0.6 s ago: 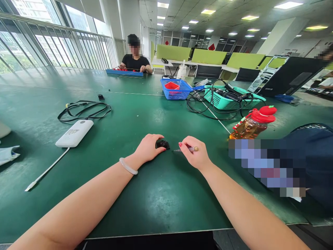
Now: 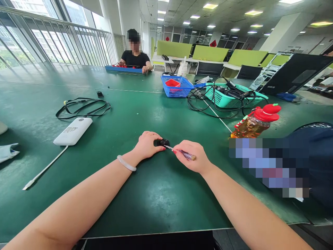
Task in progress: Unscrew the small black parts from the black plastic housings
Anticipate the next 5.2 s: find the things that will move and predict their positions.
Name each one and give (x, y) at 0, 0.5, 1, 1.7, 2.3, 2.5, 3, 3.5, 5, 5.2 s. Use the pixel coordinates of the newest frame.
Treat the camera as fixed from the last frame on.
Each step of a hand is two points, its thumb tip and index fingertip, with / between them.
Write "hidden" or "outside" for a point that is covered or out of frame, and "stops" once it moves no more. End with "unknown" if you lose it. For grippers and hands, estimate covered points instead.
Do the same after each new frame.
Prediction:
clear-handled screwdriver: (181, 153) (178, 158) (176, 160) (178, 156) (179, 157) (179, 157) (179, 156) (185, 142) (175, 160) (178, 157)
right hand: (176, 151)/(173, 153) (172, 157)/(171, 160) (170, 159)/(172, 162) (171, 157)/(172, 160) (172, 156)/(173, 159) (173, 156)/(173, 159) (173, 155)/(173, 158) (182, 138)/(180, 144) (175, 161)/(172, 161) (176, 158)/(173, 159)

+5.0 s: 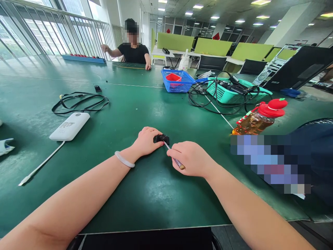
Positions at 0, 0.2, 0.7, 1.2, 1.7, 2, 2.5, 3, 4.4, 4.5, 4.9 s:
clear-handled screwdriver: (174, 156) (178, 153) (180, 151) (186, 140) (186, 135) (187, 134) (186, 134) (185, 135) (183, 138) (184, 138) (197, 134)
small black part with metal contacts: hidden hidden hidden hidden hidden hidden hidden hidden (169, 147) (169, 148) (178, 149)
left hand: (163, 143)/(163, 136) (164, 143)/(163, 136) (164, 143)/(164, 136) (164, 143)/(164, 137) (164, 143)/(164, 137) (164, 144)/(163, 137) (165, 145)/(164, 139) (167, 149)/(167, 142) stops
right hand: (175, 158)/(172, 158) (176, 155)/(173, 155) (178, 153)/(174, 153) (184, 141)/(183, 141) (185, 131)/(185, 135) (187, 131)/(190, 132) (187, 129)/(189, 131) (185, 130)/(187, 132) (185, 132)/(187, 135) (186, 132)/(188, 135) (195, 129)/(197, 135)

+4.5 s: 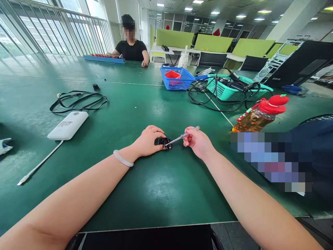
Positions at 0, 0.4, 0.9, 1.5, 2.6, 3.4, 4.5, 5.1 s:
clear-handled screwdriver: (183, 136) (196, 132) (181, 145) (185, 136) (186, 135) (198, 127) stops
black plastic housing: (162, 142) (163, 142) (162, 141) (162, 141) (161, 140) (159, 129) (164, 143) (161, 155)
small black part with metal contacts: (168, 147) (177, 147) (177, 147) (177, 147) (177, 147) (177, 147) (174, 142) hidden
left hand: (165, 147)/(166, 140) (166, 147)/(166, 140) (165, 147)/(165, 138) (165, 148)/(164, 138) (165, 146)/(165, 137) (159, 131)/(159, 124) (171, 148)/(174, 133) (165, 158)/(168, 153)
right hand: (185, 130)/(187, 133) (194, 127)/(196, 132) (175, 144)/(177, 148) (181, 134)/(182, 137) (183, 130)/(184, 136) (201, 122)/(199, 128) (201, 119)/(200, 128) (202, 120)/(201, 128)

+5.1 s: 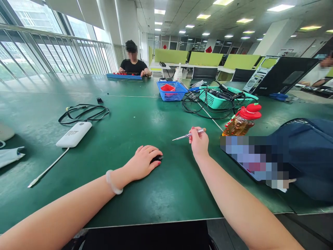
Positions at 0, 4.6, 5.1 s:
clear-handled screwdriver: (189, 135) (182, 138) (181, 138)
black plastic housing: hidden (83, 162) (162, 147)
left hand: (160, 161)/(162, 157) (82, 165)/(87, 152) (162, 149)/(168, 140)
right hand: (190, 126)/(191, 133) (182, 130)/(182, 137) (180, 132)/(178, 137)

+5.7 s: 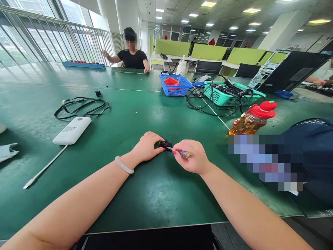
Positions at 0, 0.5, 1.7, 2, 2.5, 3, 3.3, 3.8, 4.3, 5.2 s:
clear-handled screwdriver: (180, 152) (176, 159) (176, 157) (182, 149) (183, 144) (187, 139) (187, 138) (186, 136) (188, 139) (177, 156)
right hand: (175, 151)/(174, 154) (171, 157)/(171, 159) (172, 158)/(172, 160) (177, 147)/(175, 151) (181, 141)/(179, 146) (186, 135)/(184, 141) (186, 132)/(184, 138) (186, 130)/(185, 136) (188, 131)/(188, 137) (168, 156)/(171, 160)

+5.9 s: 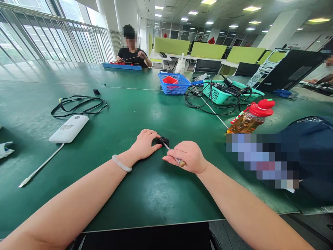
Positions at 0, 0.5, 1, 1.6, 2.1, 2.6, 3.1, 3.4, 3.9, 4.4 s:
clear-handled screwdriver: (175, 156) (174, 155) (173, 156) (172, 155) (173, 154) (174, 155) (181, 144) (181, 143) (184, 138) (185, 135)
right hand: (163, 158)/(170, 159) (163, 159)/(168, 157) (163, 157)/(168, 156) (162, 155)/(169, 157) (163, 154)/(170, 157) (165, 154)/(171, 158) (177, 138)/(174, 146) (179, 136)/(175, 144) (183, 129)/(179, 139) (185, 125)/(182, 135)

